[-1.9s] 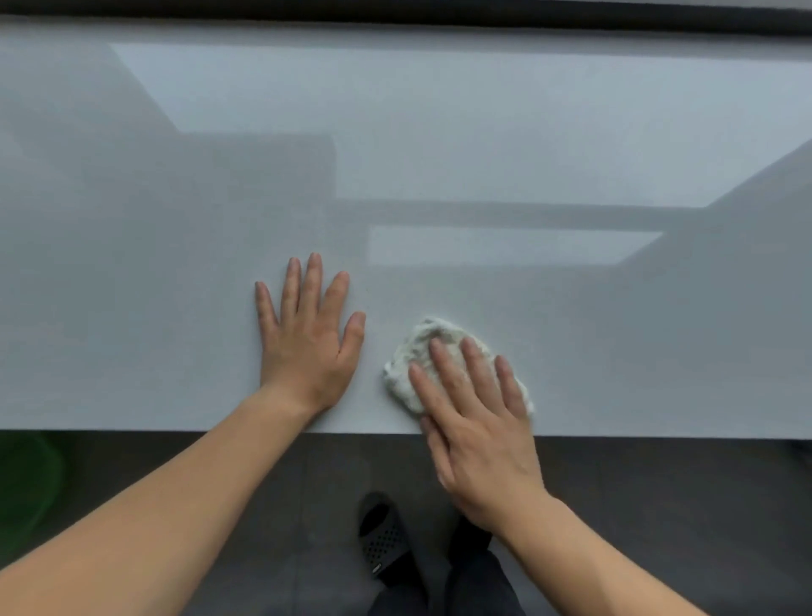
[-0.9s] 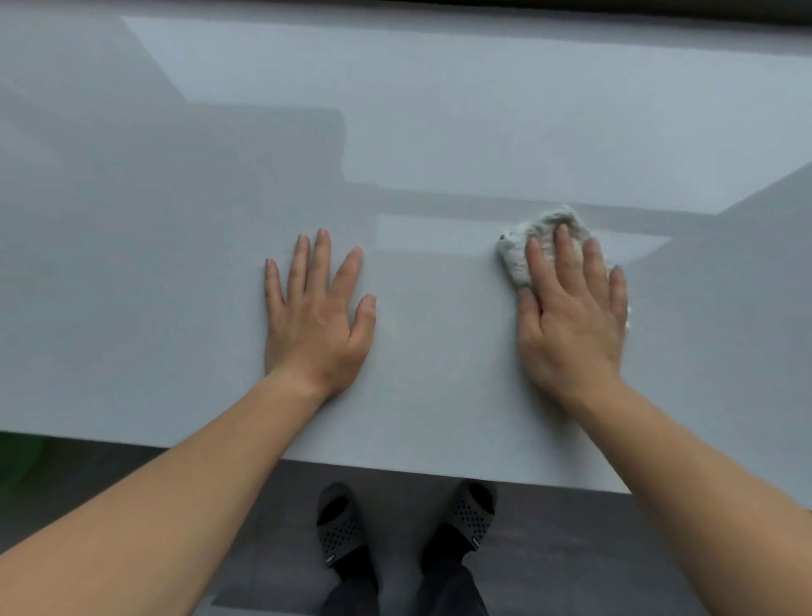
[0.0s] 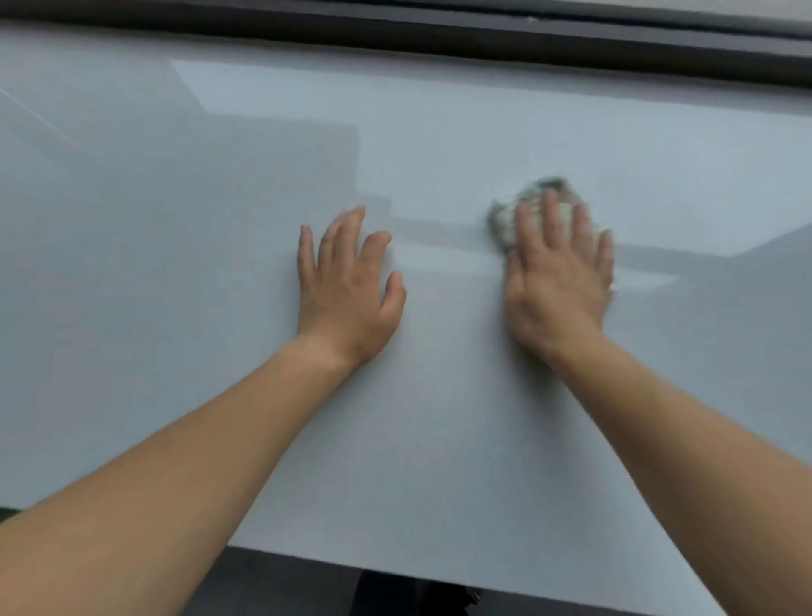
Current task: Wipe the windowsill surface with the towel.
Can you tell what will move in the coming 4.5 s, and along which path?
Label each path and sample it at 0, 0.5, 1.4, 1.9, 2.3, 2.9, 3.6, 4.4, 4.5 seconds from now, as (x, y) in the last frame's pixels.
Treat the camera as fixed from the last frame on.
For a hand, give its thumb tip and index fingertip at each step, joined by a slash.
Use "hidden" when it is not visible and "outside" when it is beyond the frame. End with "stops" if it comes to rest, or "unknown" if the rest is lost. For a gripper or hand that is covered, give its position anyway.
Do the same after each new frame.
small white towel: (546, 230) (497, 205) (489, 106) (602, 122) (608, 169) (675, 203) (688, 309) (669, 488) (684, 494)
left hand: (393, 273)/(380, 242) (409, 235)/(400, 185) (436, 186)/(423, 142) (439, 185)/(424, 138) (431, 183)/(419, 156) (504, 329)/(480, 277) (506, 330)/(483, 275) (516, 475)/(506, 402) (520, 477)/(507, 402)
right hand: (517, 253)/(525, 203) (474, 246)/(465, 203) (470, 138)/(463, 103) (581, 149)/(585, 112) (592, 197)/(585, 155) (643, 228)/(646, 182) (662, 340)/(653, 289) (639, 522)/(635, 456) (643, 521)/(650, 454)

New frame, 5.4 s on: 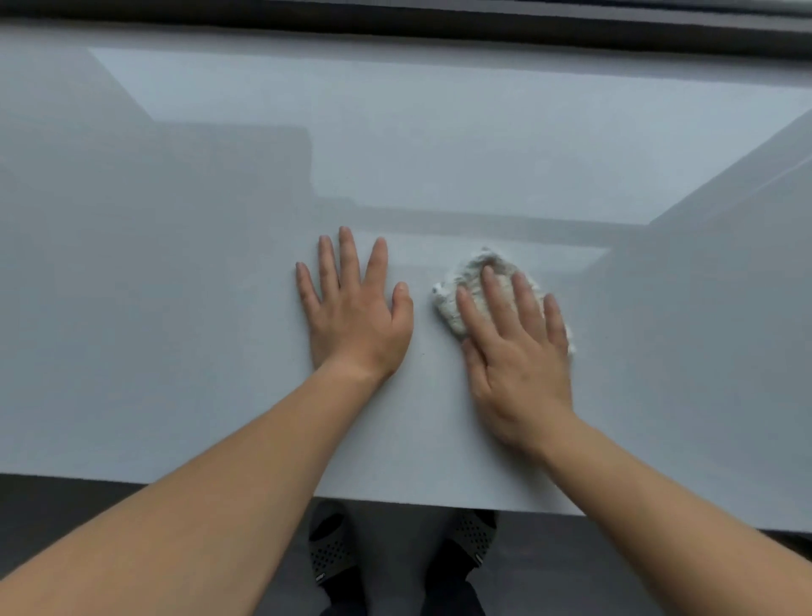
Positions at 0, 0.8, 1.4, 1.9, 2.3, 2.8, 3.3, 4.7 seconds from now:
small white towel: (495, 301) (481, 187) (493, 99) (534, 60) (562, 80) (613, 111) (590, 194) (624, 360)
left hand: (396, 285)/(374, 238) (397, 248)/(379, 236) (426, 183)/(404, 146) (426, 187)/(404, 149) (426, 186)/(404, 149) (483, 224)/(464, 192) (494, 241)/(471, 199) (494, 374)/(481, 324)
right hand: (473, 338)/(468, 288) (465, 222)/(453, 183) (487, 124)/(474, 92) (521, 86)/(514, 59) (551, 109)/(544, 79) (586, 126)/(589, 91) (570, 226)/(564, 178) (597, 394)/(591, 339)

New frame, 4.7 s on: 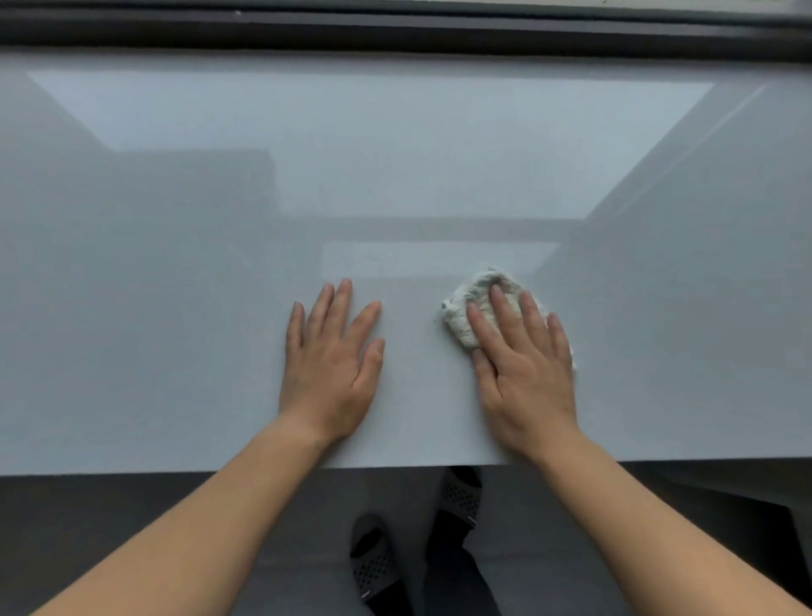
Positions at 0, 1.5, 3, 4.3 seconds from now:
small white towel: (500, 320) (546, 229) (466, 81) (597, 173)
left hand: (376, 340)/(373, 298) (456, 272)/(432, 234) (461, 155)/(436, 123) (531, 252)/(508, 215)
right hand: (478, 353)/(472, 305) (540, 261)/(520, 229) (449, 102)/(440, 80) (585, 202)/(567, 170)

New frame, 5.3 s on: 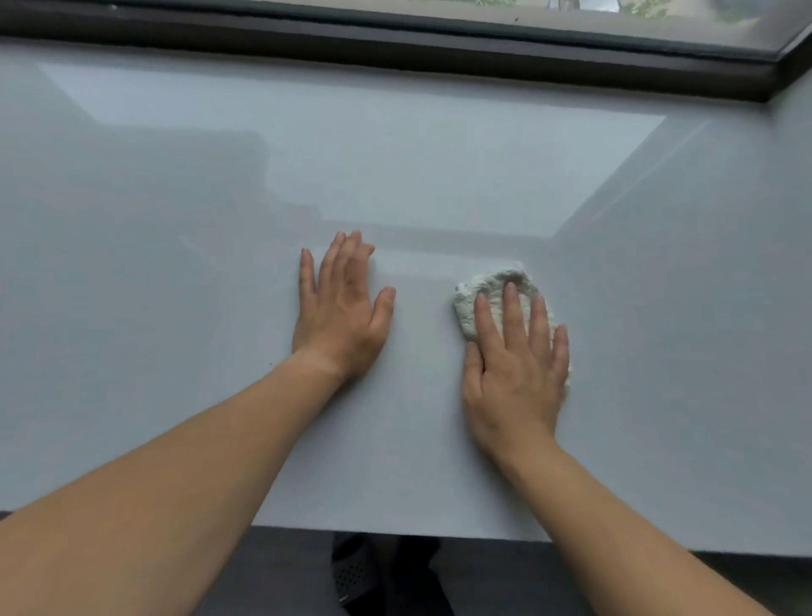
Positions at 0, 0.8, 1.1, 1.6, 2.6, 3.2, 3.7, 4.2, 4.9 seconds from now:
small white towel: (507, 320) (571, 426) (607, 406) (645, 321) (545, 215) (557, 108) (671, 116) (656, 166) (684, 237)
left hand: (386, 288)/(366, 246) (420, 374)/(413, 341) (441, 343)/(434, 308) (469, 339)/(450, 288) (490, 229)/(473, 199) (491, 224)/(467, 186) (492, 223)/(467, 183) (497, 217)/(471, 177) (579, 310)/(550, 259)
right hand: (476, 345)/(484, 296) (542, 456)/(549, 398) (596, 441)/(592, 386) (615, 346)/(621, 300) (538, 248)/(518, 213) (529, 129)/(532, 93) (650, 129)/(655, 106) (634, 183)/(636, 147) (658, 261)/(658, 220)

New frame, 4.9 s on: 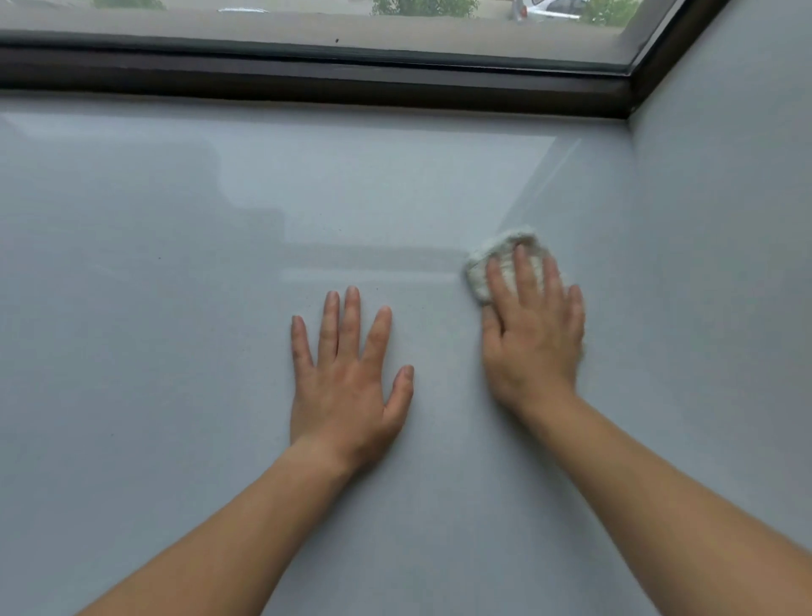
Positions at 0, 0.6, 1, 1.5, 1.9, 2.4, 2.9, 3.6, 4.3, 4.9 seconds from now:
small white towel: (518, 281) (509, 376) (508, 437) (571, 498) (609, 498) (548, 405) (592, 241) (569, 144) (621, 210) (664, 537)
left hand: (402, 369)/(379, 310) (404, 363)/(381, 305) (398, 406)/(395, 363) (407, 444)/(400, 383) (419, 440)/(401, 389) (446, 297)/(433, 251) (444, 272)/(425, 223) (445, 271)/(425, 217) (446, 274)/(427, 221) (362, 416)/(360, 374)
right hand: (491, 309)/(495, 260) (498, 419)/(482, 369) (494, 479)/(487, 422) (543, 534)/(549, 468) (578, 536)/(585, 471) (534, 450)/(520, 396) (569, 264)/(573, 223) (559, 160)/(559, 124) (594, 216)/(613, 182) (628, 570)/(642, 509)

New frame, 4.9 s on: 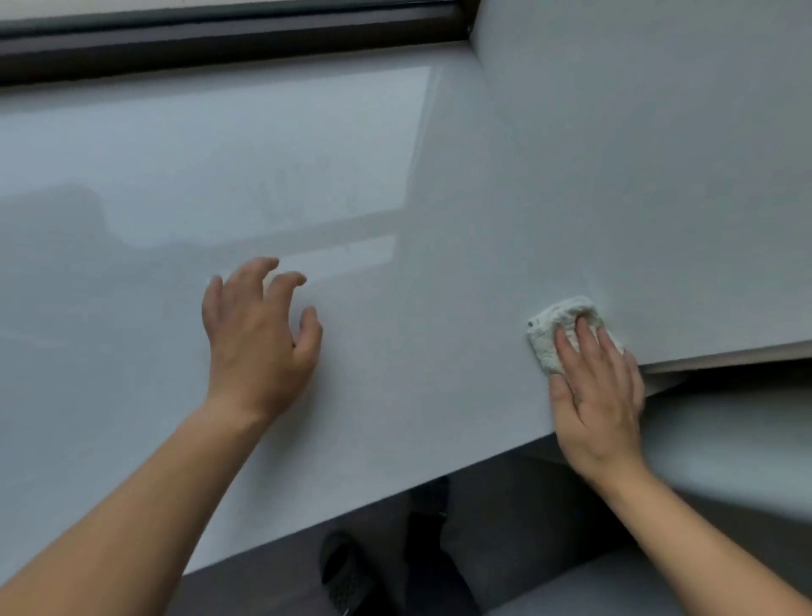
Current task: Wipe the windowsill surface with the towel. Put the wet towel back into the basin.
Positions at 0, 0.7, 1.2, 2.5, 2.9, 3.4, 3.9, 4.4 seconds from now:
small white towel: (575, 342) (232, 499) outside hidden hidden hidden outside outside
left hand: (306, 313)/(296, 286) outside/(70, 601) outside unknown
right hand: (556, 375)/(557, 332) (221, 548)/(205, 515) outside unknown

